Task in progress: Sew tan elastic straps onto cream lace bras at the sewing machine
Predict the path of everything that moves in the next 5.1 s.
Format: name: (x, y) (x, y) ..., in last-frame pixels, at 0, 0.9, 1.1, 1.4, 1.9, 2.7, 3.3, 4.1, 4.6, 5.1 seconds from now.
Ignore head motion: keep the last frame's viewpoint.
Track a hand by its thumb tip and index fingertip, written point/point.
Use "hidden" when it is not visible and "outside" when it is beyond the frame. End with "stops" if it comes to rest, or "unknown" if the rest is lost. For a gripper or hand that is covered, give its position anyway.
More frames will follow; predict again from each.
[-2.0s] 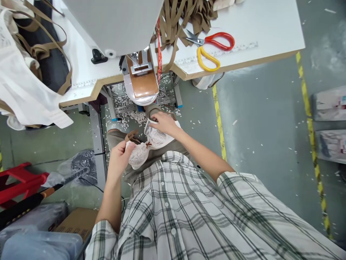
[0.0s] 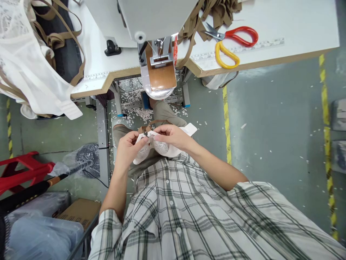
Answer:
cream lace bra with tan straps: (158, 145) (161, 121) (172, 129) (172, 127) (171, 126) (170, 119) (173, 117) (176, 116) stops
scissors with red and yellow handles: (229, 43) (229, 43) (222, 40) (226, 38) (211, 73) (185, 134) (184, 133) (180, 131) (180, 132) (182, 133)
left hand: (146, 138)/(142, 136) (164, 129)/(163, 136) (158, 130)/(162, 138) (158, 130)/(158, 132) (158, 127)/(155, 129) (161, 127)/(160, 124) (161, 127)/(160, 124) (162, 127)/(161, 124) (162, 127)/(161, 125) (161, 127)/(159, 127)
right hand: (153, 138)/(150, 137) (164, 125)/(166, 123) (224, 45)/(229, 35) (232, 40)/(238, 39) unknown

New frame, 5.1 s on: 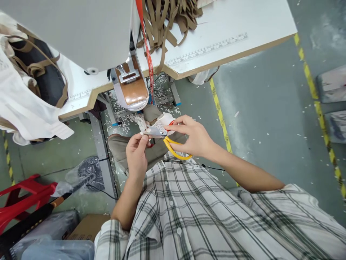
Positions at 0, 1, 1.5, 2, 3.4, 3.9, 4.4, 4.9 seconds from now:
cream lace bra with tan straps: (159, 123) (156, 131) (132, 129) (122, 126) (144, 119) (145, 115) (142, 122) (136, 126)
scissors with red and yellow handles: (169, 137) (194, 30) (198, 36) stops
small black thread snips on a red ribbon: hidden hidden hidden hidden (142, 131) (143, 127) (158, 119) (217, 85)
left hand: (146, 136)/(145, 136) (128, 142)/(129, 143) (100, 136)/(104, 136) (111, 134)/(110, 133) (130, 131)/(131, 127) (133, 132)/(133, 127) (129, 128)/(130, 126) (121, 129)/(122, 129)
right hand: (171, 140)/(165, 127) (194, 41)/(198, 20) (168, 68)/(167, 83) unknown

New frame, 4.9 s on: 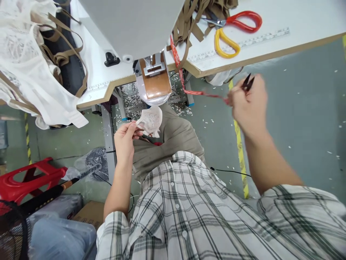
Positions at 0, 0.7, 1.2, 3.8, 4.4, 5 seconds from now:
cream lace bra with tan straps: (151, 121) (170, 125) (168, 151) (175, 92) (162, 117) (163, 127)
scissors with red and yellow handles: (230, 30) (230, 30) (230, 30) (230, 30) (230, 30) (223, 34)
left hand: (136, 123)/(136, 123) (161, 130)/(158, 123) (176, 124)/(173, 133) (160, 99)/(161, 76) (173, 135)/(181, 140) (147, 133)/(152, 138)
right hand: (233, 91)/(226, 89) (168, 127)/(178, 135) (180, 103)/(173, 116) (152, 39)/(154, 51) (174, 149)/(167, 154) (229, 21)/(238, 22)

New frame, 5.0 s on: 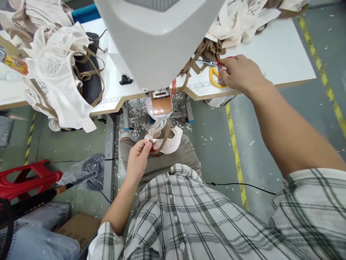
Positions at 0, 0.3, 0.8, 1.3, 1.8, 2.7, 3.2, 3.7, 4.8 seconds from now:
cream lace bra with tan straps: (165, 137) (164, 139) (161, 141) (159, 143) (157, 143) (160, 142) (163, 137) (171, 142) (165, 113)
scissors with red and yellow handles: (217, 70) (220, 79) (223, 86) (189, 150) (180, 149) (185, 148) (228, 76) (240, 52) (240, 52)
left hand: (151, 141)/(155, 145) (149, 142)/(153, 147) (149, 143)/(153, 149) (152, 144)/(156, 150) (151, 145)/(155, 151) (153, 143)/(156, 151) (148, 138)/(151, 144) (163, 136)/(162, 133) (148, 113)/(154, 107)
right hand: (220, 63)/(228, 62) (218, 77)/(231, 69) (223, 93)/(228, 81) (190, 162)/(180, 146) (178, 158)/(169, 145) (183, 152)/(172, 144) (226, 79)/(229, 69) (169, 164)/(177, 158) (165, 78)/(163, 84)

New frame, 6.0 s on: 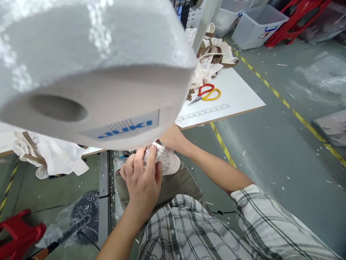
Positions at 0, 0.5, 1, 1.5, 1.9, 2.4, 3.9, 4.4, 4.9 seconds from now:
cream lace bra with tan straps: (165, 159) (167, 158) (160, 161) (157, 162) (156, 161) (181, 177) (185, 195) (182, 196) (176, 181)
left hand: (159, 163)/(155, 147) (160, 163)/(156, 148) (138, 157)/(136, 147) (132, 155)/(137, 154) (130, 155)/(134, 156) (159, 172)/(161, 174) (145, 164)/(149, 166) (144, 160)/(148, 163) (145, 208)/(144, 226)
right hand: (150, 127)/(152, 131) (153, 126)/(147, 129) (159, 146)/(162, 144) (158, 149)/(162, 146) (153, 154)/(161, 145) (174, 162)/(167, 159) (177, 201)/(165, 194) (174, 201)/(162, 193) (179, 186)/(172, 185)

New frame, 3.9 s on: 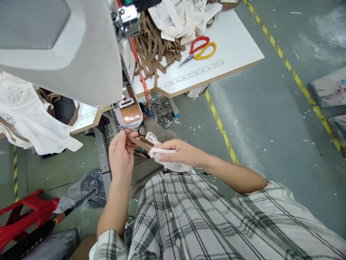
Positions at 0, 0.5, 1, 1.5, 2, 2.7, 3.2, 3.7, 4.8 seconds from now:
cream lace bra with tan straps: (165, 154) (163, 155) (156, 142) (155, 144) (155, 143) (176, 145) (167, 147) (156, 161) (140, 141)
scissors with red and yellow handles: (198, 51) (198, 51) (198, 51) (198, 51) (198, 51) (198, 51) (198, 51) (198, 51) (193, 55)
left hand: (123, 130)/(130, 132) (124, 127)/(130, 130) (122, 166)/(127, 182) (122, 168)/(126, 183) (120, 169)/(126, 184) (151, 137)/(149, 136) (150, 136)/(153, 133) (146, 147)/(150, 148) (100, 144)/(104, 144)
right hand: (157, 159)/(148, 156) (153, 159)/(145, 156) (160, 147)/(155, 148) (157, 149)/(154, 150) (159, 147)/(153, 149) (195, 129)/(193, 133) (184, 131)/(184, 125) (141, 137)/(137, 143) (193, 55)/(191, 49)

